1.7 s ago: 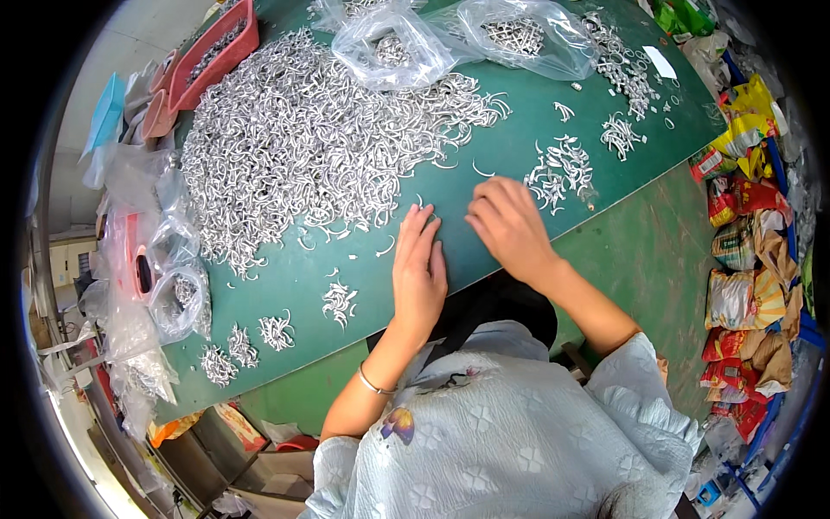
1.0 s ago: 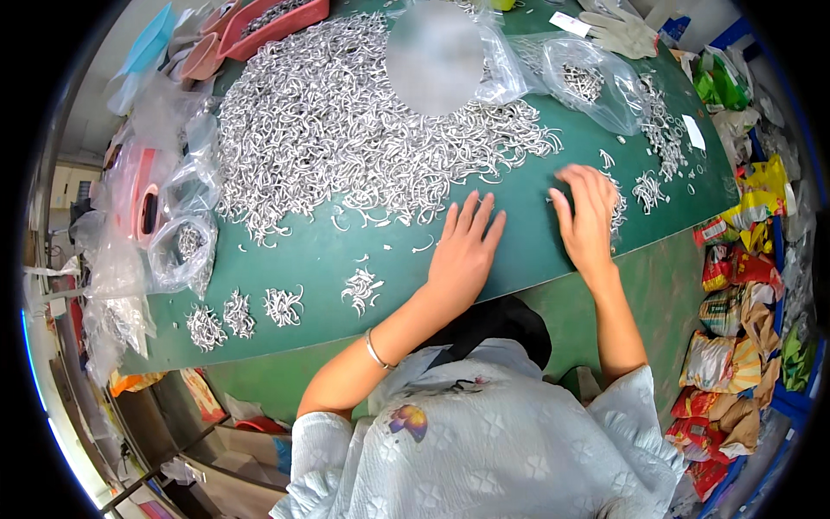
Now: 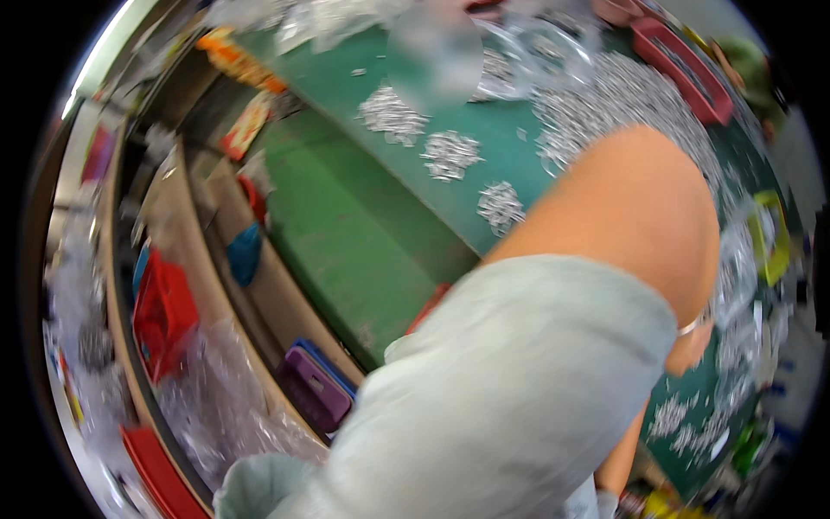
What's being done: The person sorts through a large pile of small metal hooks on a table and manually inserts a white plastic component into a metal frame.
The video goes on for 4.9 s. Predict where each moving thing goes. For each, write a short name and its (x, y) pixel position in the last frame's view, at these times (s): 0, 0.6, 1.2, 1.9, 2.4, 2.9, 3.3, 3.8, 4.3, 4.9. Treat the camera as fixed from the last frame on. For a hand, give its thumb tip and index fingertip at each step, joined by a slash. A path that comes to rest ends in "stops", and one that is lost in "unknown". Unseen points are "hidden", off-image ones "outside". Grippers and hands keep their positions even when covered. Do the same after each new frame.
small metal hook: hidden hidden hidden hidden (635, 341) (607, 337) (607, 343) (607, 351) (595, 352) hidden
left hand: (686, 332)/(693, 322) (603, 267)/(635, 258) (624, 234)/(637, 233) (613, 247)/(630, 244) (615, 301)/(629, 302) (623, 299)/(633, 297) (606, 340)/(616, 338) (590, 349)/(604, 349) (580, 354)/(594, 352) (579, 352)/(609, 350)
right hand: (672, 311)/(691, 312) (637, 342)/(648, 337) (688, 336)/(691, 327) (649, 339)/(655, 335) (636, 337)/(643, 337) (637, 322)/(645, 321) (647, 337)/(663, 330) (662, 315)/(688, 307) (621, 288)/(630, 280) (626, 286)/(633, 278)

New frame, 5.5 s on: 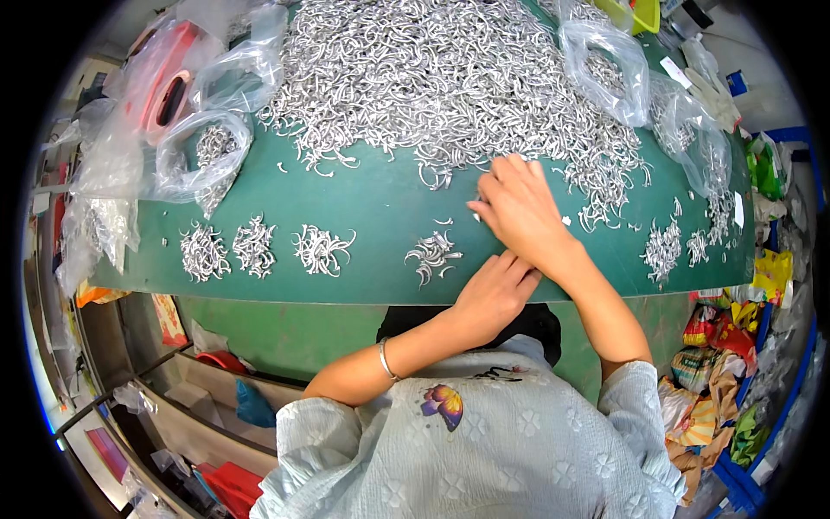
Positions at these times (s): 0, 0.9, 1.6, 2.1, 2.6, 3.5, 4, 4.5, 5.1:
small curved metal piece: hidden hidden hidden hidden (555, 229) (579, 239) (726, 260) hidden hidden
left hand: (518, 295)/(536, 271) (516, 301)/(531, 278) (502, 217)/(505, 201) (517, 237)/(520, 225) (537, 250)/(543, 233) (538, 249)/(553, 235) (538, 247)/(547, 235) (543, 256)/(551, 239) (559, 269)/(570, 244)
right hand: (477, 204)/(487, 194) (535, 212)/(540, 200) (558, 225)/(561, 215) (546, 190)/(551, 185) (565, 233)/(569, 227) (578, 248)/(584, 237) (726, 257)/(728, 255) (699, 219)/(702, 212) (605, 209)/(614, 189)

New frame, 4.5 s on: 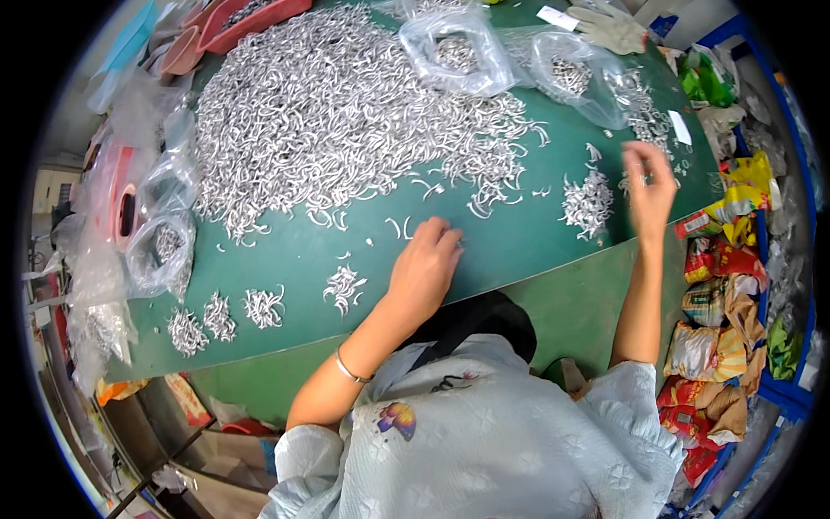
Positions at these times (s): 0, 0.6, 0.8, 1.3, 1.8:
left hand: (460, 252)/(460, 234) (489, 258)/(492, 230) (485, 257)/(488, 235) (485, 245)/(487, 227) (490, 226)/(488, 213)
right hand: (626, 154)/(626, 145) (518, 183)/(517, 161) (514, 176)/(505, 149) (521, 118)/(516, 106) (495, 143)/(486, 123)

